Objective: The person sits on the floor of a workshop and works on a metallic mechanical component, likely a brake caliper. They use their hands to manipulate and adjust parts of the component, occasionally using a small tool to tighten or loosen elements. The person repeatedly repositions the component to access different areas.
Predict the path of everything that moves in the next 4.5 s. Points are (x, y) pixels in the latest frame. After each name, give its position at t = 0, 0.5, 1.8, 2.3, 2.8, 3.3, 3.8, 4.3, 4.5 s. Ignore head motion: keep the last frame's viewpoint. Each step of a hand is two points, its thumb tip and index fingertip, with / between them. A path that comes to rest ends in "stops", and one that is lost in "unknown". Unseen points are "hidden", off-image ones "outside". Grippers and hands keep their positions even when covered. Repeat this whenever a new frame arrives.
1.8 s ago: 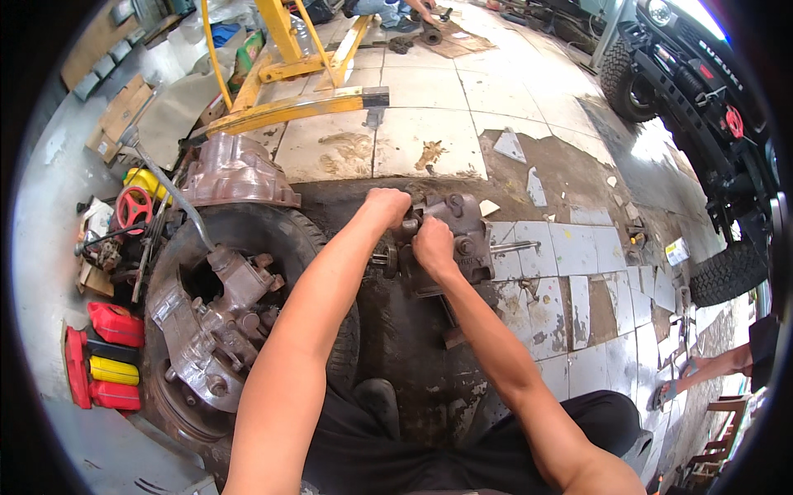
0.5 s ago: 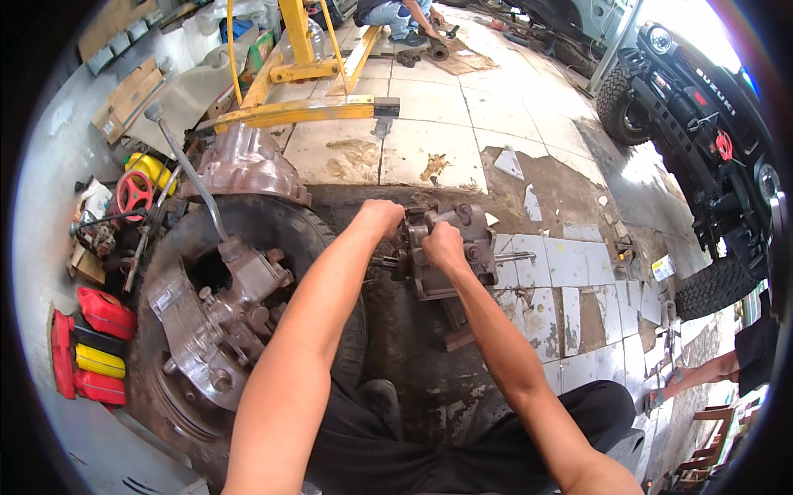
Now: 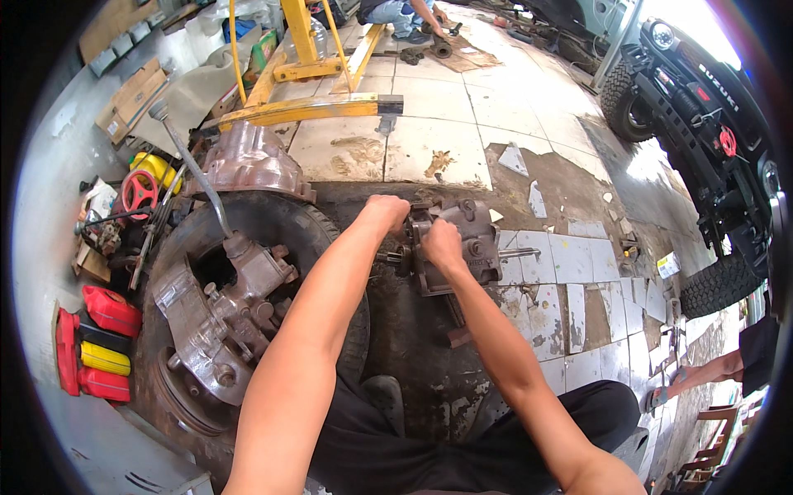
dark piece of sandpaper: (431, 217) (430, 215) (448, 209) (469, 213) (475, 215) (462, 207) (428, 214) stops
left hand: (393, 232)/(392, 220) (391, 230)/(395, 222) (412, 207)/(402, 205) (415, 247)/(432, 232) (418, 257)/(428, 247) (417, 253)/(410, 246) (413, 229)/(394, 223) (413, 243)/(397, 232) (412, 244)/(399, 232)
right hand: (429, 234)/(434, 234) (431, 229)/(434, 230) (454, 220)/(458, 220) (473, 221)/(469, 216) (476, 220)/(473, 214) (460, 209)/(458, 203) (430, 231)/(431, 230) stops

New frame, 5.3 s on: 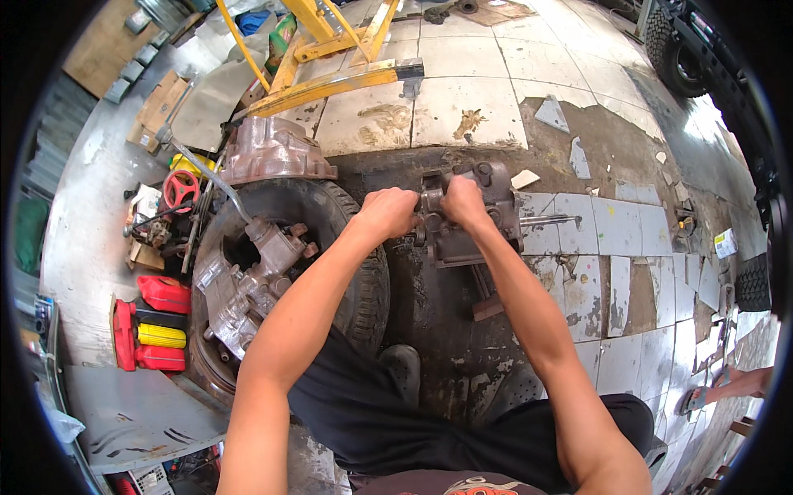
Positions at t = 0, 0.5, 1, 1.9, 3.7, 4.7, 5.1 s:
dark piece of sandpaper: (446, 181) (443, 178) (429, 183) (444, 180) (446, 186) (448, 188) (448, 180)

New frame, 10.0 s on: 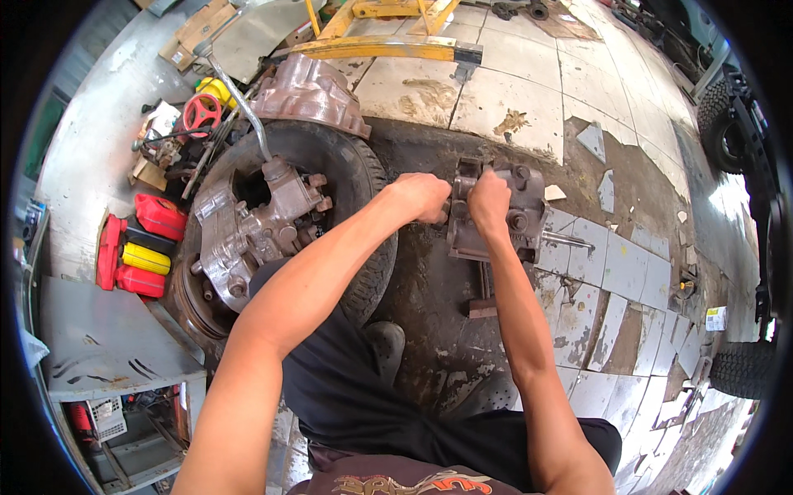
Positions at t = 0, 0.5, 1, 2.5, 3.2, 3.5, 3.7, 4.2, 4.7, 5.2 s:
dark piece of sandpaper: (486, 171) (486, 167) (508, 149) (482, 174) (497, 143) (482, 181) (469, 184) (474, 180) (495, 163) (487, 183)
left hand: (441, 222)/(434, 202) (442, 221)/(437, 198) (447, 216)/(445, 193) (437, 212)/(432, 183) (449, 185)/(419, 188) (440, 170)/(428, 161) (437, 190)/(452, 157) (432, 197)/(444, 160) (440, 203)/(449, 164) (437, 205)/(443, 169)
right hand: (480, 185)/(483, 184) (482, 184)/(484, 184) (501, 152)/(507, 149) (472, 203)/(478, 196) (500, 172)/(500, 163) (486, 180)/(488, 183) (477, 206)/(478, 194) (486, 190)/(487, 190) (499, 159)/(503, 163) (487, 195)/(489, 180)

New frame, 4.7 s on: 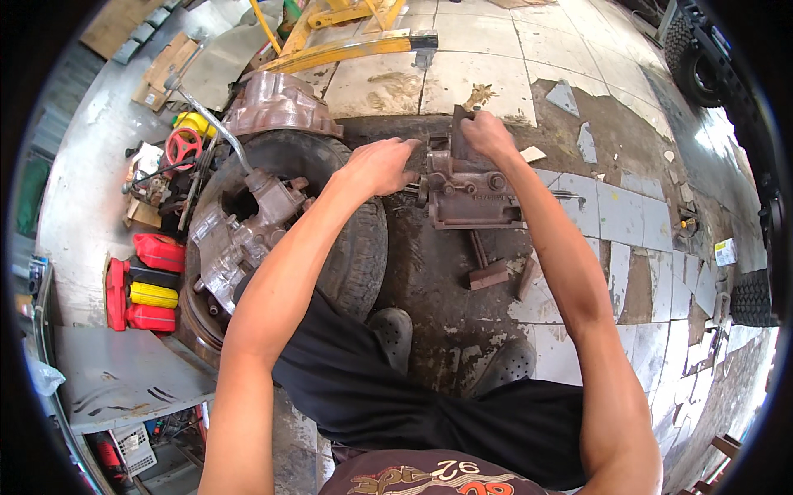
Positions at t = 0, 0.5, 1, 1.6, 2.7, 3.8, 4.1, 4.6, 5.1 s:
dark piece of sandpaper: (462, 132) (459, 155) (461, 145) (452, 155) (459, 150) (440, 152) (447, 148) (448, 152) (443, 146)
left hand: (413, 178)/(415, 141) (411, 181)/(410, 147) (416, 195)/(415, 166) (290, 212)/(284, 195) (443, 180)/(433, 161) (441, 180)/(424, 160) stops
right hand: (464, 127)/(470, 132) (462, 165)/(461, 151) (459, 173)/(465, 170) (457, 165)/(467, 157) (463, 155)/(469, 152) (447, 161)/(451, 157) (449, 158)/(455, 156) (448, 158)/(456, 156) (437, 159)/(450, 158)

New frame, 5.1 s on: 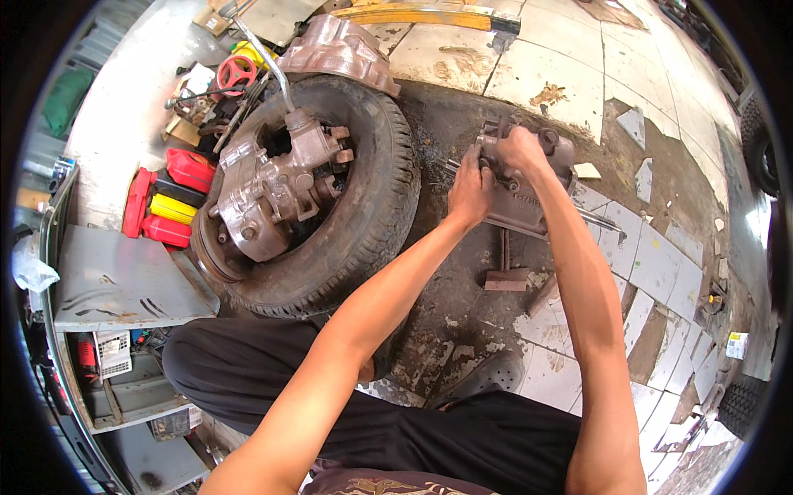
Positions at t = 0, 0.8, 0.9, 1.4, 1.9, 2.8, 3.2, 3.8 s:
dark piece of sandpaper: (502, 134) (506, 134) (505, 137) (505, 135) (509, 135) (512, 132) (498, 147) (505, 150)
right hand: (492, 145)/(506, 148) (498, 142)/(511, 146) (504, 145)/(514, 142) (502, 150)/(509, 149) (505, 151)/(513, 152) (507, 145)/(509, 145) (502, 160)/(507, 160) (507, 160)/(513, 162)

